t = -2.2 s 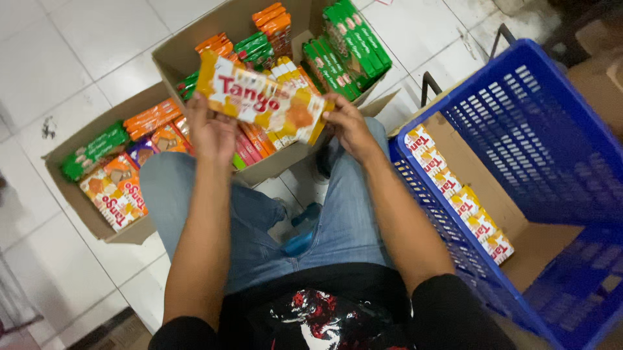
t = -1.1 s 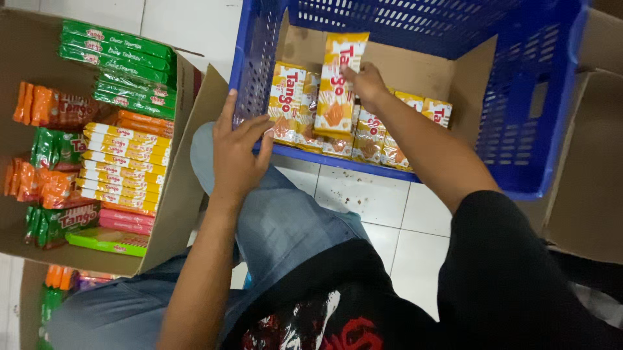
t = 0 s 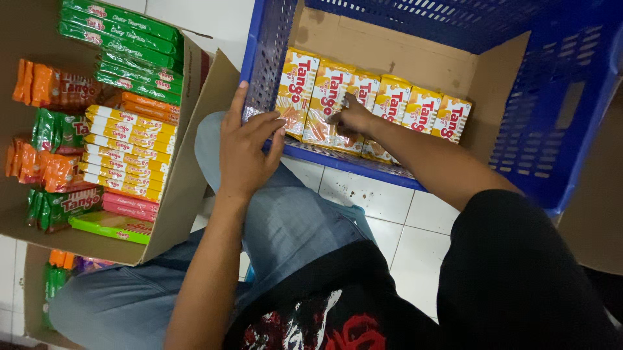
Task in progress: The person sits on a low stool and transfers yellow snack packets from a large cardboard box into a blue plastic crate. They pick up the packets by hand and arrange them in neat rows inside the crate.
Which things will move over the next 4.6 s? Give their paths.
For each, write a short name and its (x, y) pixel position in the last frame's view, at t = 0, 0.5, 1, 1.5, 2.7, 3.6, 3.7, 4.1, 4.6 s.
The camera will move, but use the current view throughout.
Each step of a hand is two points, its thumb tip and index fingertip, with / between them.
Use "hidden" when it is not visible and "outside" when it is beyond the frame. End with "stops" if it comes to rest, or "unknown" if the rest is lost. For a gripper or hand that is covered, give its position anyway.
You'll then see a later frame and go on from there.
yellow Tango wafer packet: (121, 180) (121, 180) (121, 180) (103, 188) (95, 226) (163, 241) (156, 239) (112, 224) (148, 213)
left hand: (283, 128)/(285, 125) (243, 144)/(230, 123) (189, 223)/(196, 201) (59, 248)/(59, 243) (87, 256)/(61, 230) (155, 264)/(152, 233) (147, 263)/(144, 232) (75, 257)/(83, 261) (62, 241)/(64, 232)
right hand: (325, 124)/(342, 99) (359, 88)/(369, 89) (88, 171)/(67, 157) (117, 210)/(122, 206) (50, 181)/(57, 145) (97, 128)/(114, 146) (96, 135)/(115, 148) (86, 186)/(97, 196) (119, 229)/(105, 207)

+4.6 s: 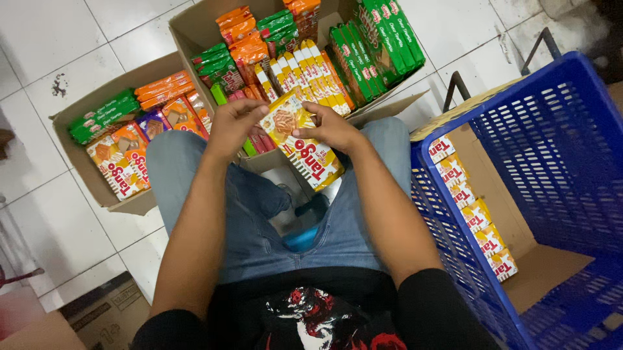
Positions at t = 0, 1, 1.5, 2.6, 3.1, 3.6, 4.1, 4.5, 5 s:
yellow Tango wafer packet: (302, 139) (278, 103) (286, 107) (576, 143) (495, 215) (481, 218) (471, 210) (467, 202) (467, 202)
left hand: (267, 108)/(266, 103) (213, 84)/(219, 88) (216, 82)/(221, 102) (425, 146)/(422, 154) (461, 208)/(476, 192) (461, 205)/(474, 193) (459, 205)/(473, 193) (458, 202)/(481, 181) (319, 119)/(322, 104)
right hand: (293, 134)/(292, 111) (333, 80)/(332, 93) (349, 70)/(346, 90) (581, 138)/(597, 131) (493, 208)/(503, 212) (463, 219)/(475, 222) (457, 223)/(469, 218) (499, 226)/(501, 227) (387, 109)/(391, 85)

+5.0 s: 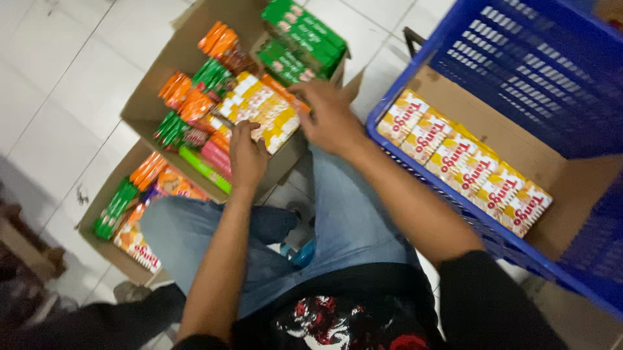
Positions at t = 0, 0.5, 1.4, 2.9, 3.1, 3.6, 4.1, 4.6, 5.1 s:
yellow Tango wafer packet: (224, 124) (231, 141) (217, 118) (251, 125) (249, 126) (240, 127) (249, 128) (448, 90) (530, 160)
left hand: (262, 139)/(257, 125) (257, 156)/(253, 154) (148, 147)/(182, 140) (179, 140)/(189, 141) (179, 141)/(192, 140) (160, 140)/(169, 145) (170, 140)/(180, 140) (361, 135)/(362, 142) (453, 186)/(456, 173)
right hand: (298, 109)/(289, 88) (269, 146)/(271, 139) (261, 125)/(265, 111) (295, 79)/(291, 89) (292, 84)/(287, 93) (289, 84)/(289, 95) (301, 77)/(304, 75) (502, 84)/(484, 66) (543, 145)/(544, 143)

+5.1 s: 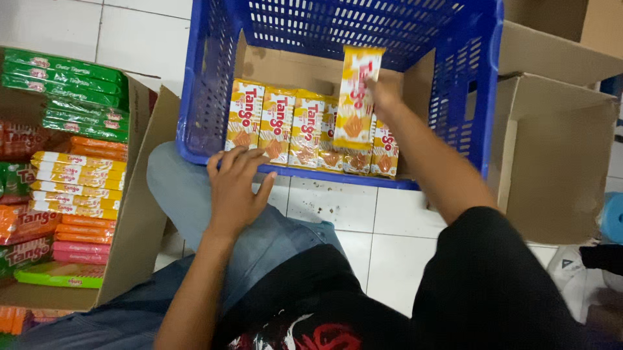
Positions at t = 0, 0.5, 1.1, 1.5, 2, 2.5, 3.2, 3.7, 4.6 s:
yellow Tango wafer packet: (357, 97) (344, 136) (336, 139) (322, 130) stops
yellow Tango wafer packet: (75, 207) (75, 207) (75, 207) (75, 207) (75, 207) (75, 207) (84, 224) (50, 211) (100, 215)
left hand: (273, 173)/(269, 160) (274, 175)/(272, 164) (274, 178)/(271, 167) (273, 177)/(269, 166) (135, 192)/(125, 180) (106, 240)/(90, 215) (90, 233)/(86, 229) outside (12, 251)/outside
right hand: (358, 80)/(360, 77) (347, 137)/(359, 126) (337, 150)/(349, 134) (338, 142)/(347, 137) (282, 74)/(280, 58) (57, 224)/(46, 219) (87, 216)/(80, 210) (37, 181)/(55, 206) (50, 212)/(47, 202)

